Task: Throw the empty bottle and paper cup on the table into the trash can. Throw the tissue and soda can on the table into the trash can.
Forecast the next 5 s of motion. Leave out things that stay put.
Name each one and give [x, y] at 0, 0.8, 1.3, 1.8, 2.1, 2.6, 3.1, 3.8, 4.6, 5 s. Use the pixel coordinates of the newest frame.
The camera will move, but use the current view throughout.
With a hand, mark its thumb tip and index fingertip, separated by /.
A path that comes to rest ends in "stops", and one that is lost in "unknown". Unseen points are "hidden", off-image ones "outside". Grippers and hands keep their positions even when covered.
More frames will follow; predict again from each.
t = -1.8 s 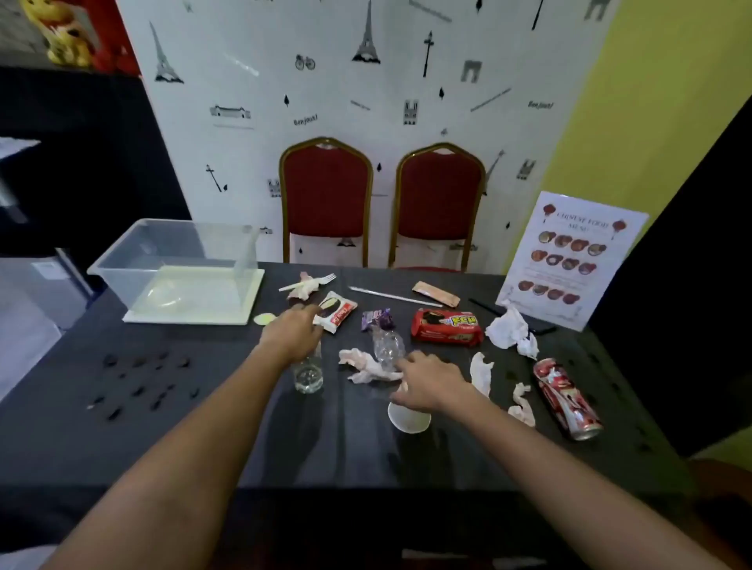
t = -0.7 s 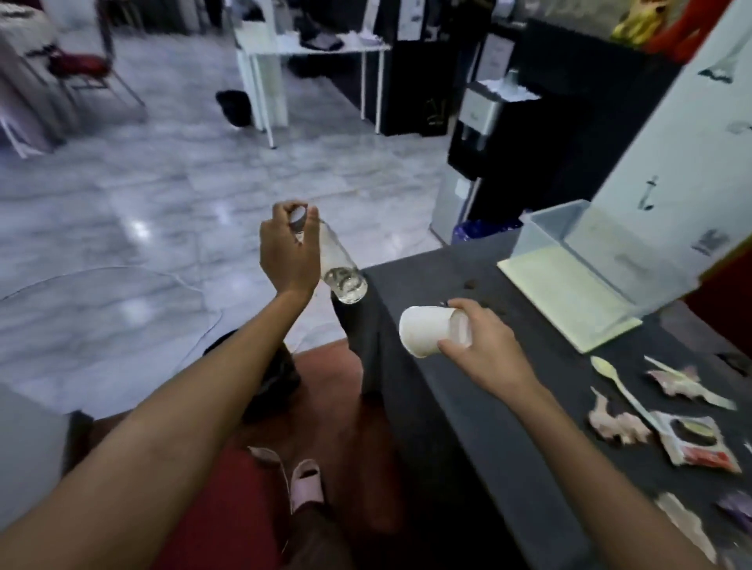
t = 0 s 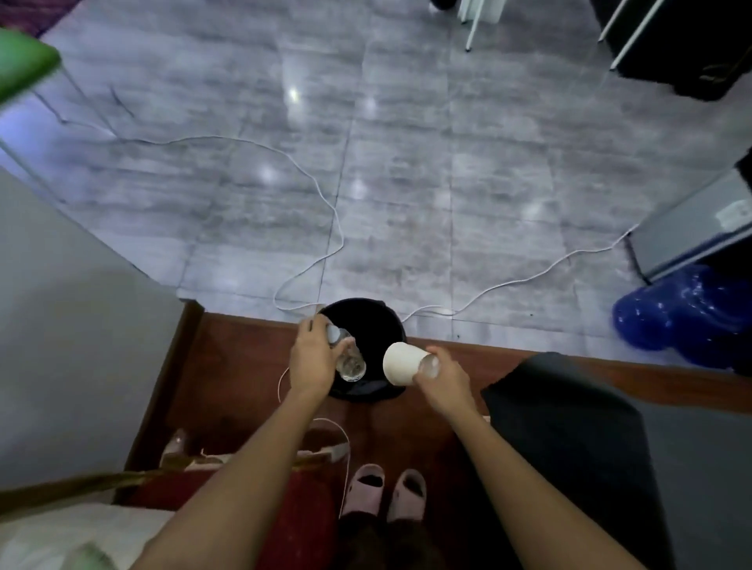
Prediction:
white paper cup: [409, 364] [367, 365] stops
left hand: [351, 337]/[329, 328] [350, 381]/[348, 361] [426, 336]/[428, 296] outside outside unknown
right hand: [420, 374]/[427, 346] [381, 367]/[392, 345] [477, 323]/[500, 282] outside outside unknown

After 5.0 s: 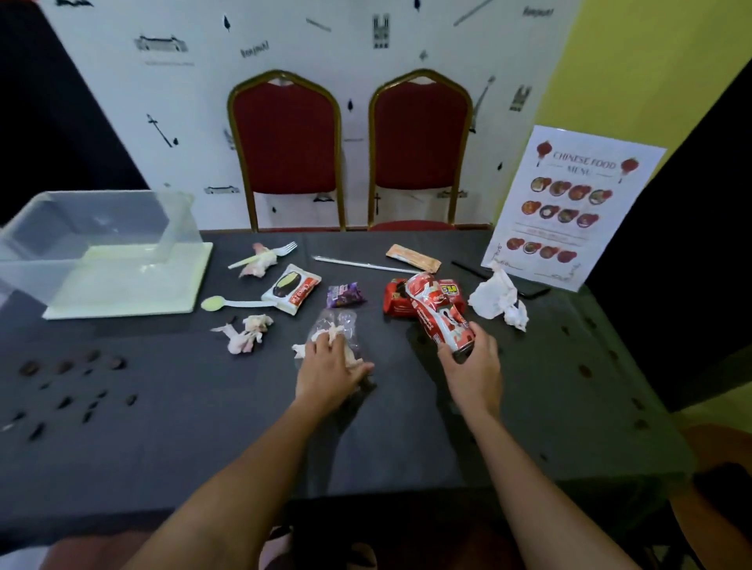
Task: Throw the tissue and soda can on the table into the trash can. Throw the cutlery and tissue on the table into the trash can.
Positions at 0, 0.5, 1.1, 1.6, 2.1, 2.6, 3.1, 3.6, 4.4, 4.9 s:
red soda can: [439, 313] [401, 319] outside outside outside outside outside hidden hidden hidden
bunch of crumpled white tissues: [328, 343] [336, 361] outside outside outside outside outside hidden hidden hidden
clear plastic wrapper: [338, 327] [337, 341] outside outside outside outside hidden hidden hidden hidden
crumpled stained tissue: [244, 334] [244, 334] [244, 334] [244, 334] [244, 334] [244, 334] [244, 334] [244, 334] [244, 334] [262, 331]
left hand: [369, 361]/[340, 336] [321, 365]/[326, 360] outside outside outside outside outside outside [159, 371]/[160, 342] [243, 342]/[244, 314]
right hand: [442, 343]/[473, 322] [409, 352]/[437, 320] outside/[3, 364] outside outside outside outside outside [209, 343]/[215, 311] [265, 295]/[266, 285]

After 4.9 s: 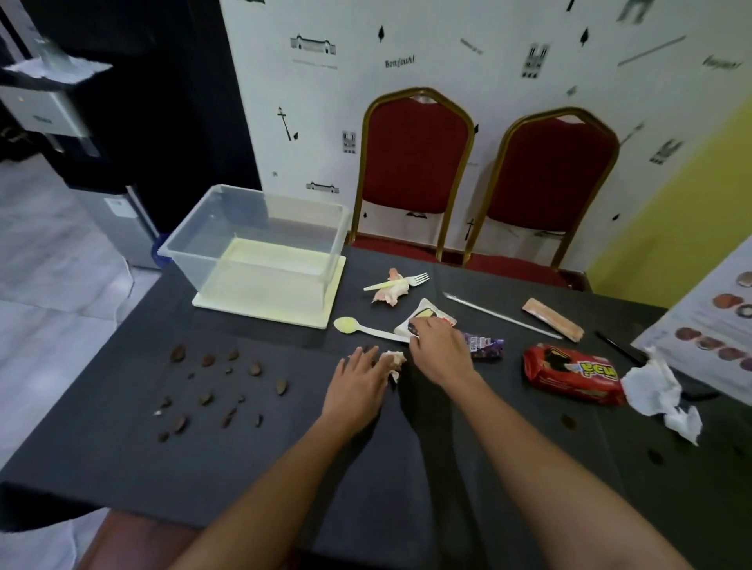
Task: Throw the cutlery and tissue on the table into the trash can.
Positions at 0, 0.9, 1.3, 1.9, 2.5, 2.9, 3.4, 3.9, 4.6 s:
crumpled stained tissue: [394, 364] [384, 371] [387, 373] [388, 374] [462, 291] [473, 312] [482, 311] [603, 315] [659, 378]
pale plastic spoon: [368, 330] [358, 332] [368, 303] [373, 291] [547, 229] [671, 351] hidden hidden outside
pale plastic fork: [397, 283] [397, 283] [397, 283] [398, 289] [544, 254] [668, 373] [690, 406] [719, 413] outside
large crumpled white tissue: [652, 385] [652, 385] [652, 385] [652, 385] [652, 385] [652, 385] [649, 382] [673, 388] outside
long white straw: [503, 316] [503, 316] [503, 316] [503, 316] [503, 316] [492, 313] [518, 312] [653, 300] [707, 380]
black straw: [617, 347] [617, 347] [617, 347] [617, 347] [617, 347] [617, 347] [617, 347] [617, 347] [698, 379]
left hand: [384, 378]/[387, 346] [380, 378]/[378, 366] [380, 378]/[384, 369] [380, 381]/[384, 372] [464, 296]/[464, 285] [476, 313]/[476, 302] [484, 318]/[481, 307] [601, 320]/[605, 308] [656, 375]/[658, 363]
right hand: [415, 333]/[412, 320] [373, 335]/[374, 327] [380, 306]/[380, 310] [385, 296]/[385, 289] [536, 245]/[540, 247] [670, 375]/[678, 369] [669, 401]/[676, 395] [704, 406]/[703, 400] outside

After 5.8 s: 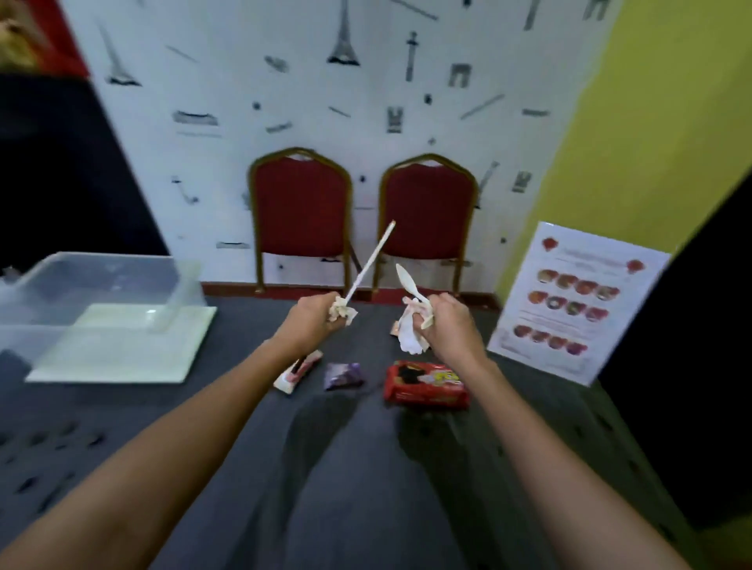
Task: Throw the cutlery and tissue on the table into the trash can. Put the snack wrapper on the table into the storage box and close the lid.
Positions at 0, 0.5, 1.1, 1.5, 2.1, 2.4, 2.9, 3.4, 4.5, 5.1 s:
crumpled stained tissue: [342, 310] outside outside outside outside outside hidden hidden hidden hidden
pale plastic spoon: [412, 288] outside outside outside outside outside hidden hidden hidden hidden
pale plastic fork: [416, 307] outside outside outside hidden hidden hidden hidden hidden hidden
large crumpled white tissue: [411, 331] outside outside outside outside outside hidden hidden hidden hidden
long white straw: [368, 264] outside hidden outside outside outside hidden hidden hidden hidden
black straw: [354, 263] outside hidden outside hidden hidden hidden hidden hidden hidden
clear plastic storage box: [106, 308] [106, 308] [106, 308] [106, 308] [106, 308] [106, 308] [106, 308] [106, 308] [72, 309] [142, 351]
left hand: [347, 319]/[337, 317] outside outside outside outside outside outside outside [0, 290]/[13, 283] [57, 289]/[58, 313]
right hand: [419, 310]/[425, 315] outside/[4, 381] outside outside outside outside outside outside [137, 304]/[152, 300] [236, 279]/[250, 305]

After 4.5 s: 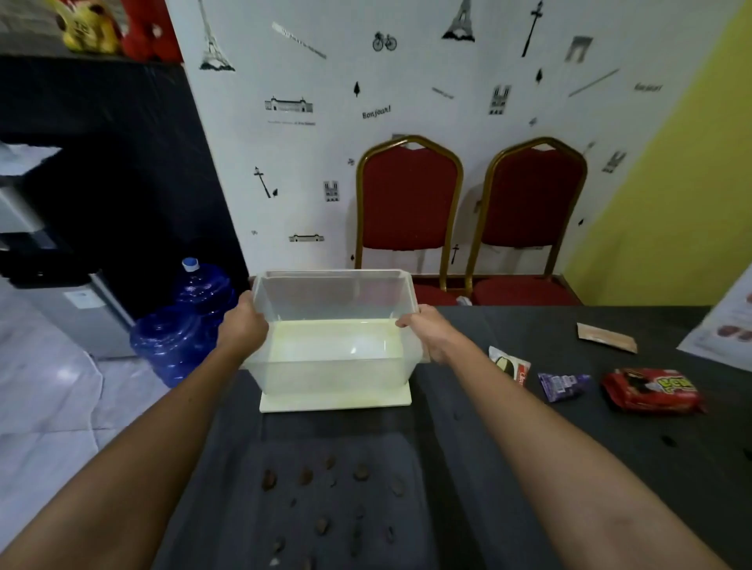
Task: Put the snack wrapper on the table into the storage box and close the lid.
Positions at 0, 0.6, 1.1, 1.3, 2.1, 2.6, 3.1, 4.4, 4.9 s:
clear plastic storage box: [335, 329] [488, 381] [598, 497] [598, 497] [587, 486] [584, 493] [599, 495] stops
small purple snack packet: [563, 385] [563, 385] [563, 385] [563, 385] [563, 385] [559, 379] [592, 407] [496, 474] [496, 474]
white Choco Pie packet: [509, 365] [509, 365] [509, 365] [509, 365] [509, 365] [509, 365] [509, 365] [502, 367] [579, 508]
left hand: [255, 310]/[256, 301] [392, 320]/[388, 343] [507, 431]/[483, 432] [507, 438]/[470, 412] [496, 436]/[487, 416] [489, 419]/[479, 415] [492, 410]/[503, 418] [476, 404]/[483, 424] [486, 405]/[489, 423]
right hand: [397, 322]/[399, 316] [570, 304]/[560, 328] [670, 438]/[658, 446] [672, 430]/[666, 420] [651, 390]/[630, 388] [581, 391]/[566, 377] [628, 405]/[617, 396] [509, 377]/[510, 358] [596, 508]/[598, 499]

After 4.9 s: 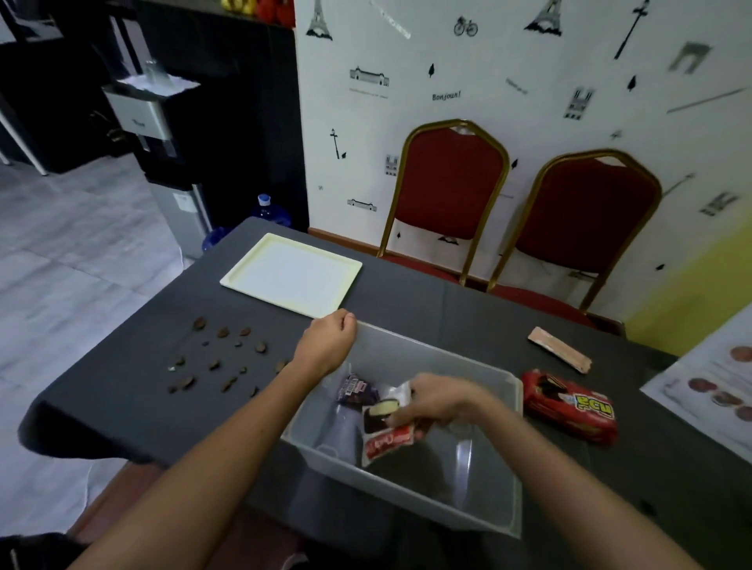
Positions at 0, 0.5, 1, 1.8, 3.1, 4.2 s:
white Choco Pie packet: [387, 424] [349, 435] stops
large red snack packet: [570, 405] [570, 405] [570, 405] [539, 323] [415, 442] [415, 442]
slim orange snack packet: [559, 350] [559, 350] [559, 350] [559, 350] [554, 344] [457, 429]
right hand: [392, 423]/[403, 421] [371, 459]/[356, 435] [537, 360]/[532, 351] [510, 315]/[546, 274] [574, 360]/[581, 355] [471, 437]/[465, 426]

